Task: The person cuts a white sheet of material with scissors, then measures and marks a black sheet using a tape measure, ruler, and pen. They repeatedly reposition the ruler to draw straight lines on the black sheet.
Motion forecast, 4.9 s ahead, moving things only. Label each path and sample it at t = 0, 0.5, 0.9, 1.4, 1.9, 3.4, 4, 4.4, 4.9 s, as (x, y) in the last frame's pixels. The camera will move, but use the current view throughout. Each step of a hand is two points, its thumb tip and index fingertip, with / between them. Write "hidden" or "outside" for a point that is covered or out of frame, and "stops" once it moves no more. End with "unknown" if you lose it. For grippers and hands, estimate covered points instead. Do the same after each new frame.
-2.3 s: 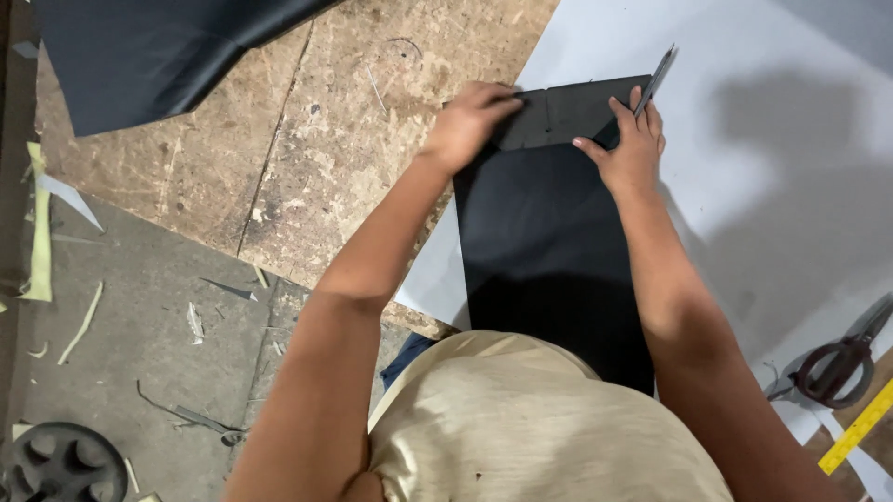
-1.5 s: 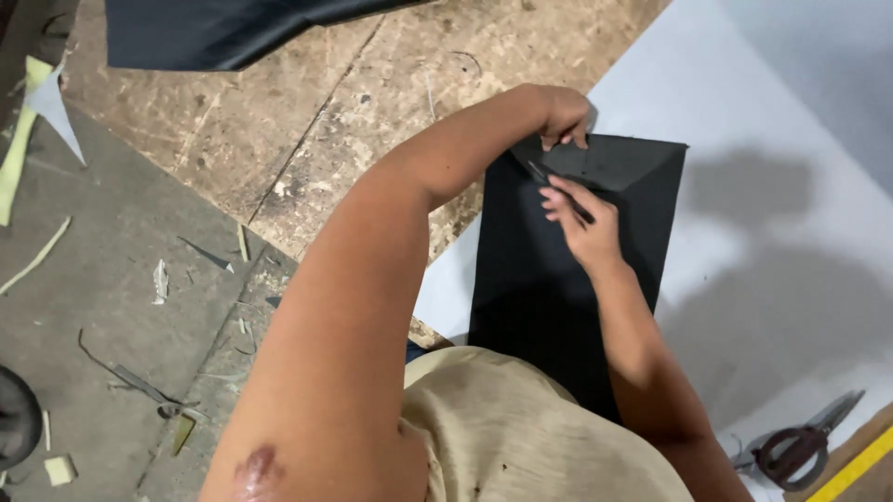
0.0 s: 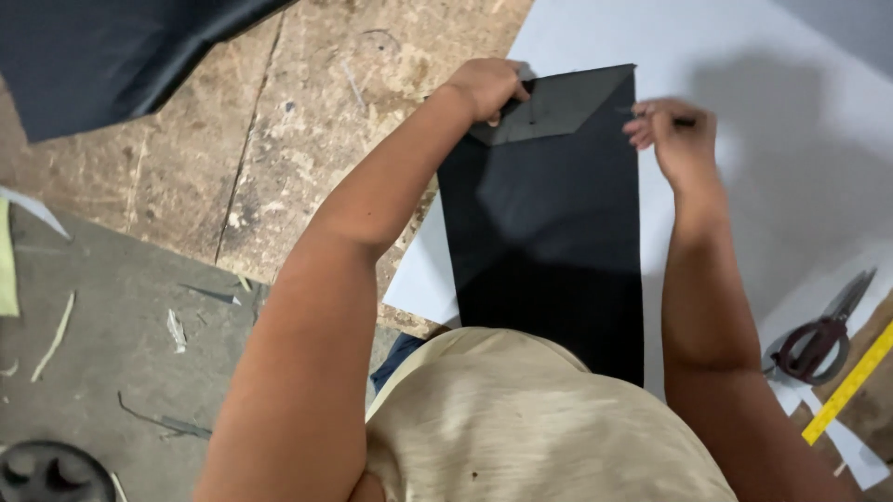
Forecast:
black and silver pen: (661, 119) (658, 84) (653, 139) (660, 156) (654, 130) (644, 99) (669, 96) (621, 71) (621, 81)
dark gray trapezoid template: (537, 109) (537, 106) (534, 101) (542, 194) (533, 134) (528, 109) stops
left hand: (487, 113)/(526, 93) (480, 113)/(522, 94) (496, 130)/(512, 71) (470, 231)/(475, 190) (445, 171)/(451, 160) (446, 151)/(450, 141) (537, 158)/(538, 123) stops
right hand: (655, 108)/(631, 112) (653, 77)/(633, 81) (638, 126)/(627, 117) (602, 202)/(620, 171) (605, 152)/(616, 142) (602, 116)/(607, 110) (660, 88)/(658, 63) (621, 46)/(602, 67) (589, 81)/(589, 77)

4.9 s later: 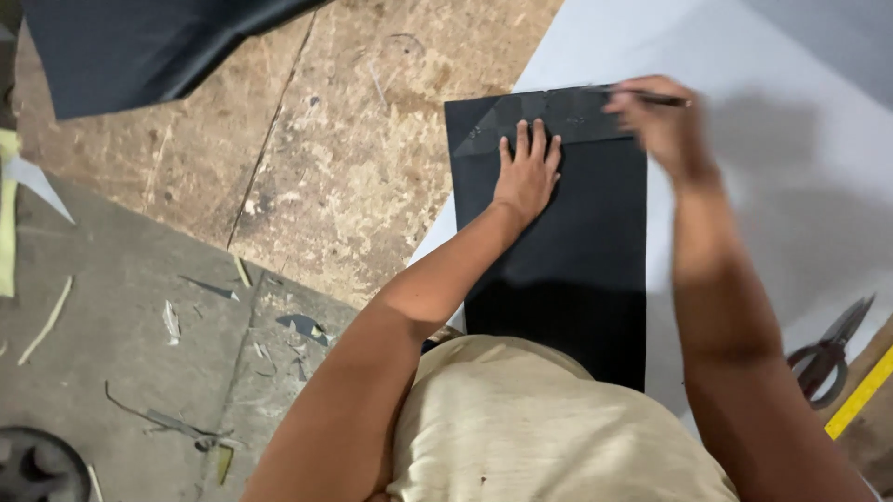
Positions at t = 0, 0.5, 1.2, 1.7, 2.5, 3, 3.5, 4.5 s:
black and silver pen: (649, 96) (474, 115) (652, 118) (639, 219) (633, 182) (630, 179) stops
dark gray trapezoid template: (547, 120) (554, 117) (557, 134) (556, 212) (553, 178) stops
left hand: (557, 175)/(558, 135) (553, 174)/(560, 140) (502, 159)/(502, 113) (496, 244)/(498, 222) (503, 218)/(507, 193) (504, 217)/(508, 194) (502, 209)/(504, 193) (516, 201)/(500, 185)
right hand: (618, 95)/(618, 91) (460, 116)/(463, 131) (615, 156)/(629, 127) (591, 237)/(617, 219) (587, 198)/(612, 181) stops

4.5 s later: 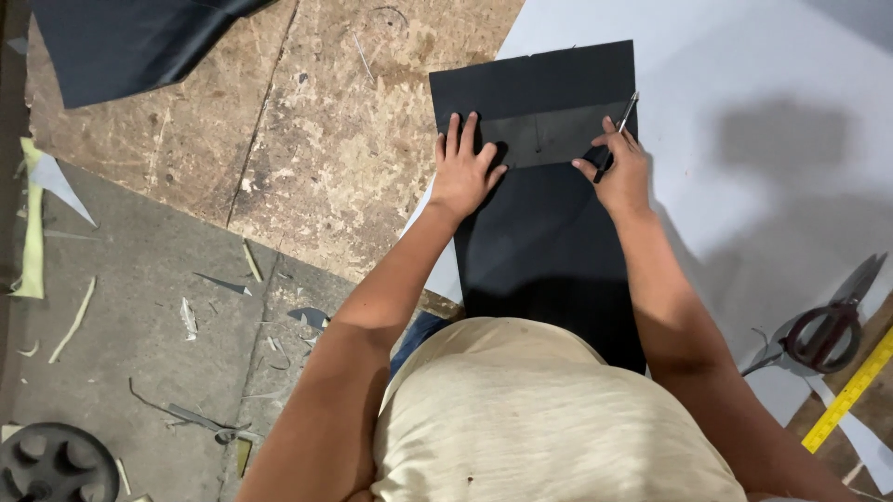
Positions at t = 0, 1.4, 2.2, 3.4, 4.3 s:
black and silver pen: (617, 137) (503, 177) (528, 185) (658, 132) (662, 220)
dark gray trapezoid template: (539, 138) (546, 135) (539, 140) (543, 141) (553, 215)
left hand: (507, 168)/(490, 153) (483, 136)/(517, 125) (496, 125)/(530, 125) (497, 129)/(545, 129) (488, 269)/(491, 242)
right hand: (575, 158)/(596, 143) (497, 181)/(493, 171) (527, 187)/(512, 184) (651, 128)/(634, 126) (614, 246)/(635, 222)

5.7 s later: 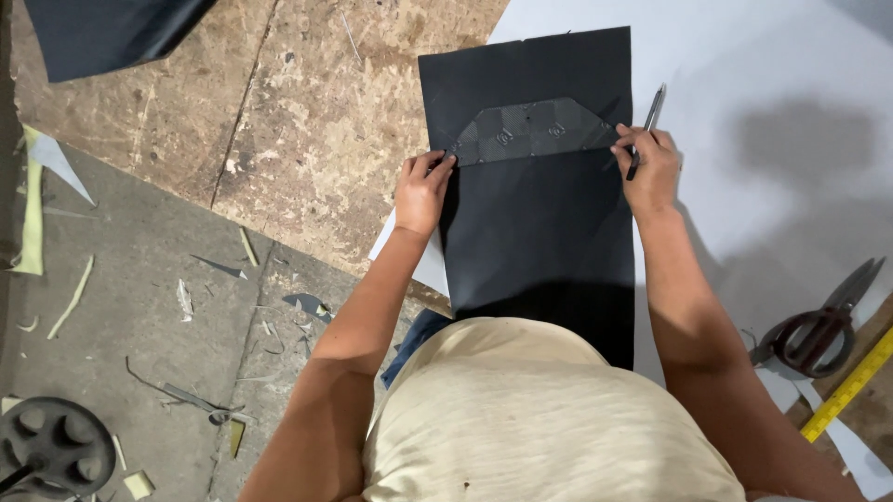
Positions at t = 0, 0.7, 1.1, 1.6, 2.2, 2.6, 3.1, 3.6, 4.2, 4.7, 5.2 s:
black and silver pen: (646, 131) (643, 131) (641, 128) (642, 127) (616, 89) (661, 121) (442, 131) (581, 102) (581, 251) (562, 172) (564, 119)
dark gray trapezoid template: (532, 131) (530, 130) (530, 128) (527, 126) (526, 127) (527, 131) (533, 130) (521, 131) (521, 241) (508, 158) (503, 111)
long black rectangular sheet: (536, 191) (536, 191) (536, 191) (536, 191) (536, 191) (536, 191) (536, 191) (536, 191) (533, 199) (515, 138) (504, 133)
left hand: (449, 169)/(454, 157) (448, 167)/(452, 157) (449, 165)/(450, 157) (535, 176)/(543, 136) (542, 185)/(544, 141) (544, 187)/(544, 144) (544, 184)/(539, 150) (471, 98)/(479, 77) (477, 73)/(468, 48) (450, 43)/(446, 10) (474, 159)/(474, 125)
right hand: (612, 144)/(621, 144) (610, 142)/(618, 143) (609, 141)/(617, 139) (605, 140)/(615, 137) (609, 57)/(589, 93) (633, 107)/(632, 116) (433, 138)/(433, 149) (552, 148)/(563, 108) (561, 267)/(565, 256) (527, 188)/(545, 167) (526, 139)/(545, 117)

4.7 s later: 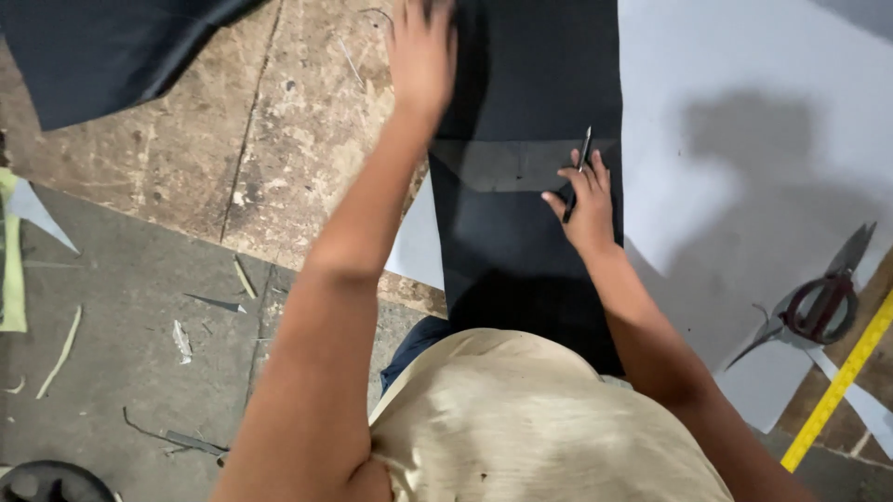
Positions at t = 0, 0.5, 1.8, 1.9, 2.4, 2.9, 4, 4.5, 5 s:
black and silver pen: (578, 174) (573, 123) (577, 117) (576, 119) (575, 118) (577, 115) (472, 154) (513, 161) (634, 107)
dark gray trapezoid template: (522, 166) (513, 121) (514, 115) stops
left hand: (456, 61)/(452, 29) (489, 171)/(487, 137) (485, 167)/(488, 135) (485, 167)/(488, 135) (484, 168)/(487, 136) (487, 163)/(490, 135) (465, 124)/(523, 101) (470, 117)/(530, 101) (467, 110)/(529, 102)
right hand: (544, 193)/(560, 172) (537, 146)/(554, 123) (544, 140)/(559, 120) (543, 140)/(557, 119) (541, 142)/(556, 121) (542, 137)/(560, 115) (467, 154)/(460, 147) (517, 156)/(499, 156) (644, 105)/(618, 102)

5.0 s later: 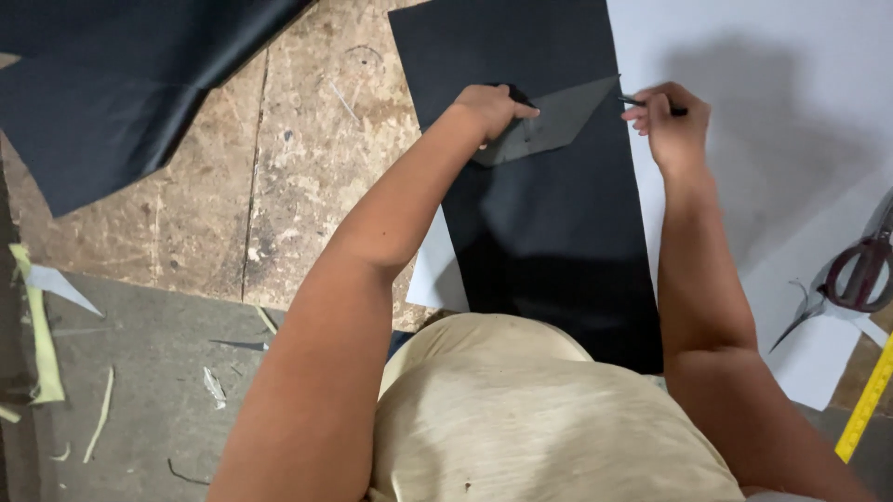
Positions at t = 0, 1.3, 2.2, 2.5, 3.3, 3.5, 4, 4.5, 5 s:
black and silver pen: (653, 105) (692, 185) (663, 123) (662, 118) (659, 119) (658, 118) (656, 117) (656, 117) (674, 91)
dark gray trapezoid template: (527, 125) (549, 224) (535, 139) (536, 136) stops
left hand: (476, 130)/(539, 112) (491, 274)/(490, 229) (452, 190)/(457, 180) (452, 187)/(456, 176) (448, 185)/(453, 174) (448, 184)/(453, 175) (447, 184)/(452, 174) (549, 164)/(548, 138) (540, 167)/(549, 137)
right hand: (663, 101)/(635, 101) (645, 208)/(660, 192) (622, 137)/(631, 135) (623, 132)/(631, 132) (619, 133)/(627, 132) (619, 132)/(627, 131) (618, 131)/(627, 129) (621, 130)/(629, 128) (662, 85)/(648, 81)

